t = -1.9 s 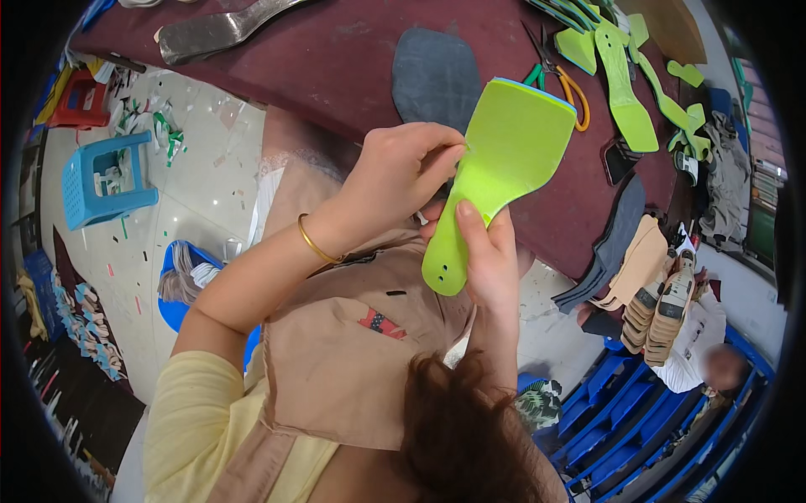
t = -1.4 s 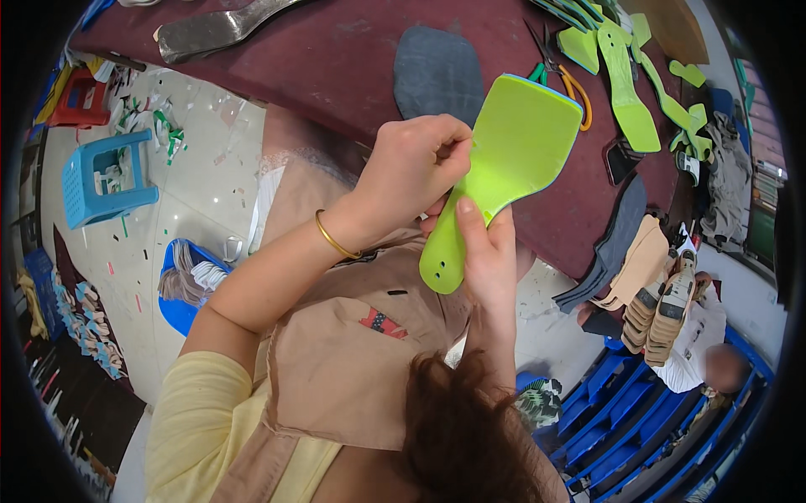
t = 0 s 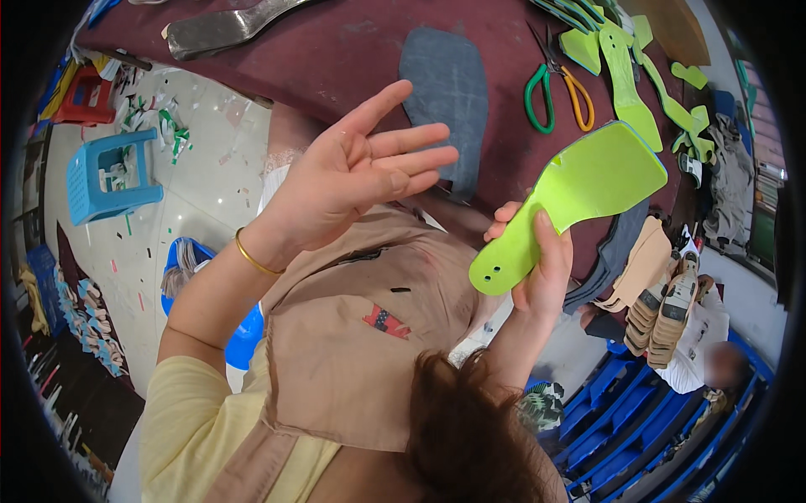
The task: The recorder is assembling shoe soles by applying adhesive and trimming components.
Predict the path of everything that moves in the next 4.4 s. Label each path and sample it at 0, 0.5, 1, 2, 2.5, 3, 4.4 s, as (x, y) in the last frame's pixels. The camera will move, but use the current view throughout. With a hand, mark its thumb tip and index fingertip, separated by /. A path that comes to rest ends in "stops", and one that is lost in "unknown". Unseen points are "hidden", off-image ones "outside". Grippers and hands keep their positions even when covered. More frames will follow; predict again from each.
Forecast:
lime green insole board with white printed back: (567, 197) (569, 191) (496, 199) (474, 182) (466, 198) (452, 193) (459, 200)
dark leather cover with gray backing: (443, 108) (446, 107) (446, 134) (471, 150) (464, 160) (449, 161) (452, 181)
left hand: (413, 169)/(408, 91) (419, 53)/(390, 37) (442, 88)/(471, 90) (440, 112)/(479, 117) (436, 95)/(477, 109) (440, 91)/(467, 104) (439, 136)/(463, 145)
right hand: (546, 212)/(532, 197) (532, 219)/(535, 189) (458, 241)/(499, 203) (441, 218)/(479, 191) (490, 209)/(480, 182) (499, 206)/(471, 185) (502, 191)/(476, 175)

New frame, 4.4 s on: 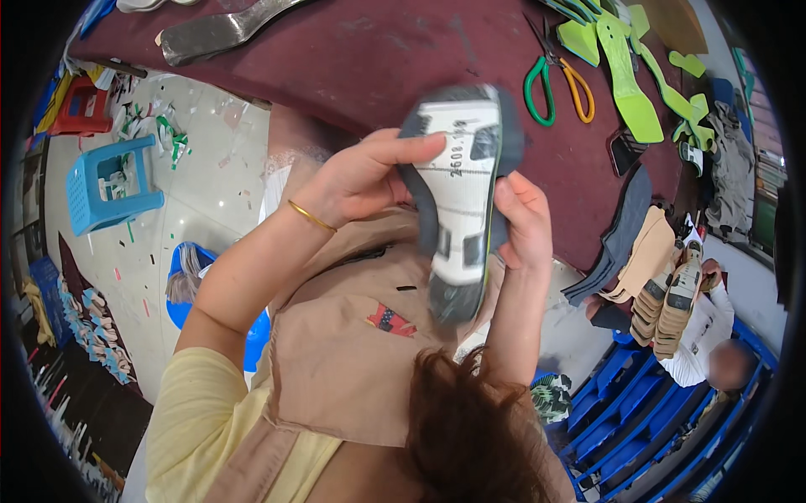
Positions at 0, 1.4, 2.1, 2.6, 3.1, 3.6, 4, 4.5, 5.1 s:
lime green insole board with white printed back: (461, 195) (494, 193) (492, 189) (459, 180) (444, 166) (448, 94) (458, 86) (451, 85) (430, 146)
dark leather cover with gray backing: (453, 176) (491, 174) (484, 174) (453, 161) (444, 146) (442, 81) (446, 69) (441, 68) (427, 145)
left hand: (439, 132)/(463, 140) (501, 198)/(493, 181) (480, 184)/(476, 173) (489, 194)/(507, 158) (469, 177)/(489, 117) (435, 84)/(435, 118) (492, 123)/(488, 115) (494, 137)/(491, 118) (474, 184)/(464, 150)
right hand: (504, 185)/(477, 170) (517, 188)/(498, 163) (503, 200)/(500, 171) (484, 202)/(473, 176) (532, 176)/(482, 152) (470, 168)/(475, 139) (518, 141)/(520, 136) (504, 167)/(512, 169) (568, 200)/(570, 184)

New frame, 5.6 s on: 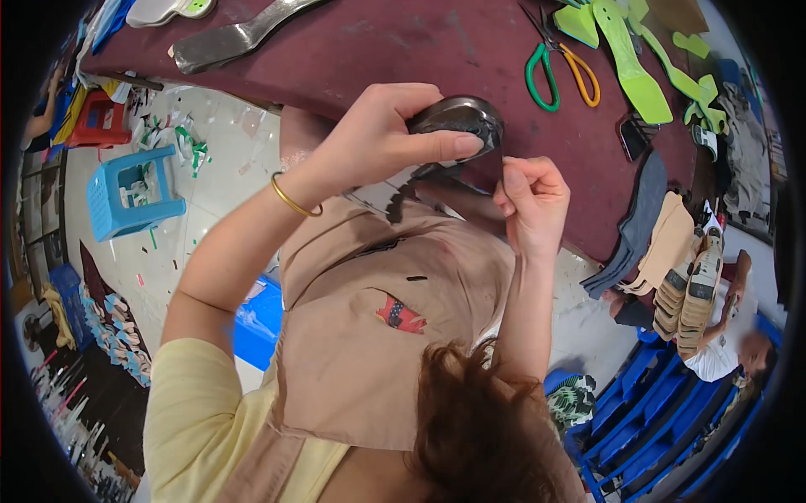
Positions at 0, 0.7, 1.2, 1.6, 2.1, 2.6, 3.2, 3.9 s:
lime green insole board with white printed back: (416, 163) (415, 178) (367, 194) (394, 198) (406, 191) (415, 194) (420, 199) (425, 141)
dark leather cover with gray backing: (409, 170) (409, 187) (381, 210) (417, 215) (433, 207) (442, 209) (443, 215) (426, 159)
scissors with green and orange handles: (554, 48) (554, 48) (544, 118) (488, 141) (500, 127) (503, 133) (503, 142) (549, 69)
small dark leather offcut: hidden hidden (451, 84) (486, 90) (458, 61) (474, 68) (488, 82) hidden
left hand: (472, 149)/(445, 140) (472, 137)/(460, 136) (416, 59)/(416, 91) (445, 65)/(451, 96) (437, 63)/(443, 88) (459, 71)/(474, 91) (472, 87)/(492, 110) (450, 64)/(462, 69)
right hand: (506, 171)/(506, 166) (492, 133)/(494, 120) (514, 146)/(551, 104) (458, 214)/(494, 118) (479, 164)/(507, 111) (475, 178)/(506, 105) (473, 178)/(509, 118) (526, 109)/(548, 98)

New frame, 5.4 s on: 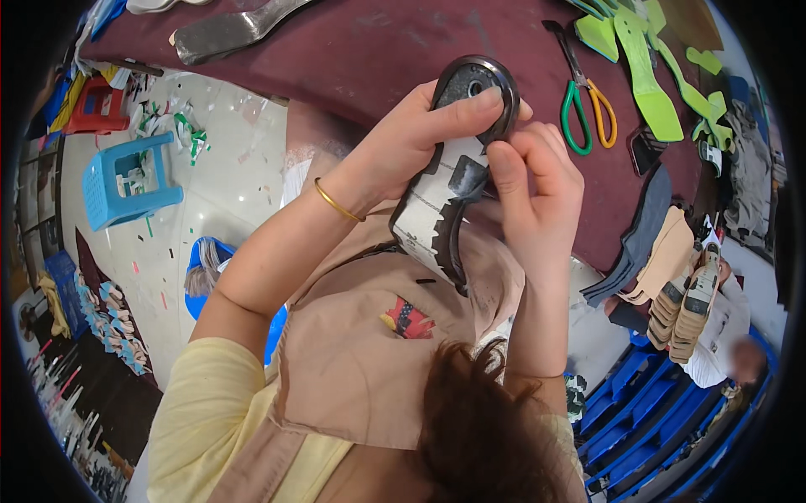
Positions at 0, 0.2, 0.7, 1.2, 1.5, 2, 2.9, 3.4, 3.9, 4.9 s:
lime green insole board with white printed back: (451, 176) (454, 190) (446, 206) (438, 212) (465, 187) (455, 215) (486, 136) (439, 92) (439, 95) (434, 90)
dark leather cover with gray backing: (447, 207) (437, 226) (426, 227) (414, 229) (431, 215) (430, 223) (470, 163) (402, 87) (426, 95) (412, 95)
scissors with green and orange handles: (581, 84) (581, 84) (581, 84) (581, 84) (581, 84) (581, 84) (581, 84) (613, 73) (567, 47) (518, 50)
left hand: (493, 93)/(513, 110) (492, 90)/(513, 115) (499, 105)/(514, 137) (508, 118)/(517, 165) (517, 198)/(510, 141) (513, 139)/(509, 156) (500, 100)/(493, 111) (481, 124)/(498, 82) (411, 67)/(392, 5) (372, 88)/(345, 67)
right hand: (481, 146)/(506, 160) (491, 133)/(519, 154) (546, 112)/(520, 106) (521, 122)/(506, 124) (581, 107)/(551, 111) (596, 132)/(569, 142) (522, 124)/(531, 95) (616, 112)/(590, 106) (595, 83)/(554, 78) (549, 114)/(503, 90)

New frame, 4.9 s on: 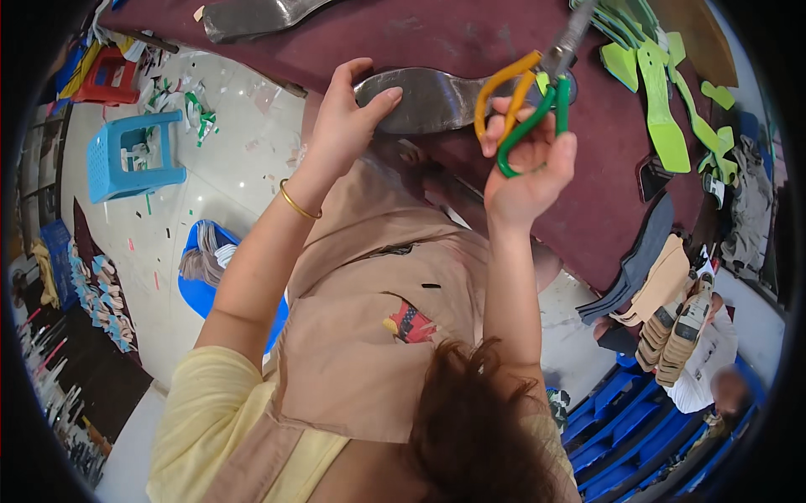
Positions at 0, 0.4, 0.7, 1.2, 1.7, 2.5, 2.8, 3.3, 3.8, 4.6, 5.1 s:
lime green insole board with white printed back: (458, 99) (461, 96) (458, 94) (308, 4) (331, 5) stops
dark leather cover with gray backing: (437, 102) (440, 99) (438, 96) (304, 6) stops
scissors with green and orange handles: (549, 73) (592, 121) (589, 129) stops
dark leather cover with gray backing: hidden hidden hidden (655, 229) (636, 254) (666, 258) (626, 363) (621, 397) (490, 112) (489, 53) (489, 53)
stack of lime green insole boards: (617, 23) (617, 23) (617, 23) (617, 23) (617, 23) (617, 23) (617, 23) (617, 23) (617, 23) outside outside
left hand: (400, 90)/(372, 66) (399, 87)/(375, 64) (404, 92)/(376, 60) (274, 12)/outside (475, 9)/outside (646, 245)/(643, 230) (637, 266)/(641, 233) (628, 299)/(646, 257) (473, 50)/(473, 29) (490, 18)/outside (608, 16)/outside
right hand: (572, 139)/(530, 110) (560, 139)/(601, 140) (446, 112)/(498, 80) (647, 229)/(654, 232) (649, 213)/(651, 218) (663, 274)/(663, 264) (630, 411)/(634, 401) (639, 395)/(637, 402) (643, 87)/(658, 88) (644, 9)/(634, 2) (641, 5)/(629, 0)

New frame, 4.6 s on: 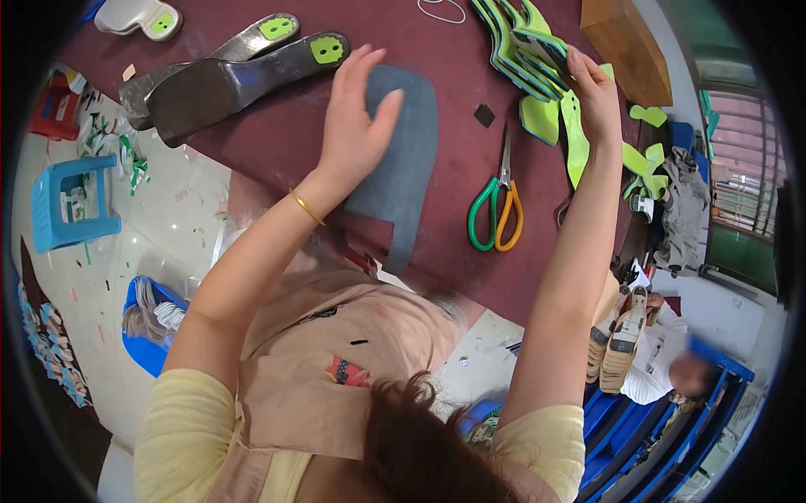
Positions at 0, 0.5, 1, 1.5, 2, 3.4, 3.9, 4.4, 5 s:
stack of lime green insole boards: (529, 53) (525, 51) (515, 45) (517, 63) (516, 65) (550, 97) (561, 92) (552, 119) (552, 119)
lime green insole board with white printed back: hidden hidden hidden hidden (517, 28) (616, 136) (736, 202) (463, 270) (461, 302)
left hand: (402, 89)/(388, 50) (530, 71)/(545, 46) (537, 97)/(548, 92) (487, 50)/(488, 34) (483, 72)/(497, 49) (535, 162)/(552, 135) (557, 147)/(558, 115) (448, 217)/(456, 184) (484, 245)/(495, 209)
right hand: (573, 56)/(563, 46) (570, 51)/(557, 46) (575, 60)/(561, 64) (498, 32)/(522, 17) (512, 47)/(524, 23) (606, 149)/(610, 136) (746, 240)/(709, 173) (489, 313)/(460, 283) (458, 335)/(437, 338)

